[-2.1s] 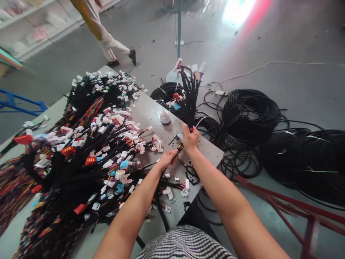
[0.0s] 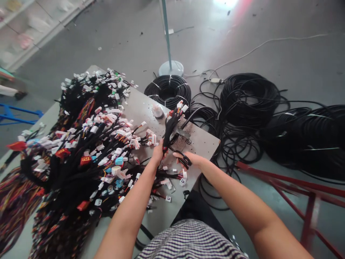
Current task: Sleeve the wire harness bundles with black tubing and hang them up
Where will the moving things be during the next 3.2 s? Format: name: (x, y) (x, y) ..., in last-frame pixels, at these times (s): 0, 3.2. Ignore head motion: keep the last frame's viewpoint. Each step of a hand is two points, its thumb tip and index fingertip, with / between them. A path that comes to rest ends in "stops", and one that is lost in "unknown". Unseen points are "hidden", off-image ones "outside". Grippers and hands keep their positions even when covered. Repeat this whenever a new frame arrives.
black-handled scissors: (182, 159) (188, 180)
left hand: (162, 137)/(167, 152) outside
right hand: (172, 154)/(178, 164) outside

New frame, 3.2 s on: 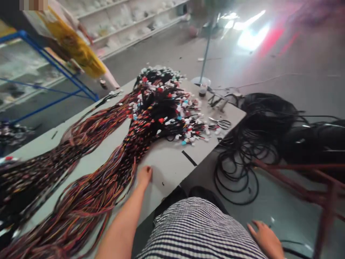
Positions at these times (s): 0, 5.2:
left hand: (149, 167)/(148, 166) (164, 161)/(165, 154)

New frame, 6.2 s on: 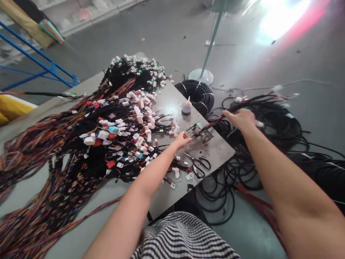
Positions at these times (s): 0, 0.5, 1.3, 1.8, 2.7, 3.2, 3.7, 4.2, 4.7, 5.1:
wire harness with white connectors: (209, 126) (201, 131) (201, 130) (200, 131) (201, 131) (201, 131) (203, 129) (201, 127) stops
thin pale rod: hidden hidden (183, 188) (207, 156) (207, 157) (202, 148) (195, 141) stops
left hand: (192, 139)/(189, 139) (193, 139)/(193, 136) (191, 137)/(192, 137) (192, 138)/(192, 138) (191, 138)/(192, 139) (190, 140)/(192, 139) (192, 134)/(189, 139) (193, 130)/(192, 141) (191, 132)/(193, 142) (192, 135)/(192, 140)
right hand: (226, 112)/(231, 117) (181, 172)/(181, 172) (185, 195)/(182, 192) (213, 162)/(209, 161) (211, 163)/(207, 163) (209, 152)/(204, 155) (197, 142)/(196, 141) (213, 123)/(209, 121) (204, 132)/(203, 134) (224, 122)/(219, 122)

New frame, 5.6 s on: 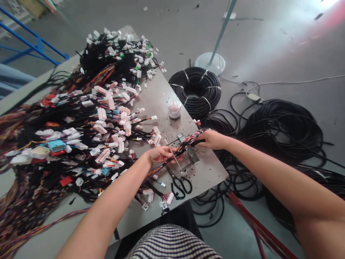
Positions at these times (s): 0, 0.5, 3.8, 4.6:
wire harness with white connectors: (186, 142) (183, 144) hidden (195, 155)
thin pale rod: (176, 160) (176, 161) (165, 188) hidden
black sleeve tubing: (198, 142) (191, 145) (203, 137) (203, 137)
right hand: (196, 146)/(190, 143) (191, 146)/(189, 145) (167, 201)/(167, 211) (225, 126)/(222, 136)

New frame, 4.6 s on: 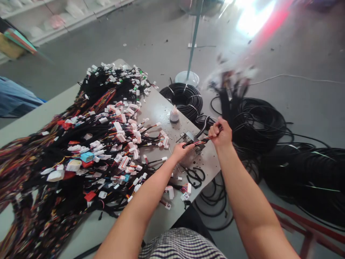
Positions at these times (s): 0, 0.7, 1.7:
wire harness with white connectors: (202, 141) (202, 131) (197, 130)
left hand: (196, 144)/(189, 150) (188, 145)/(183, 154) (184, 142)/(183, 154)

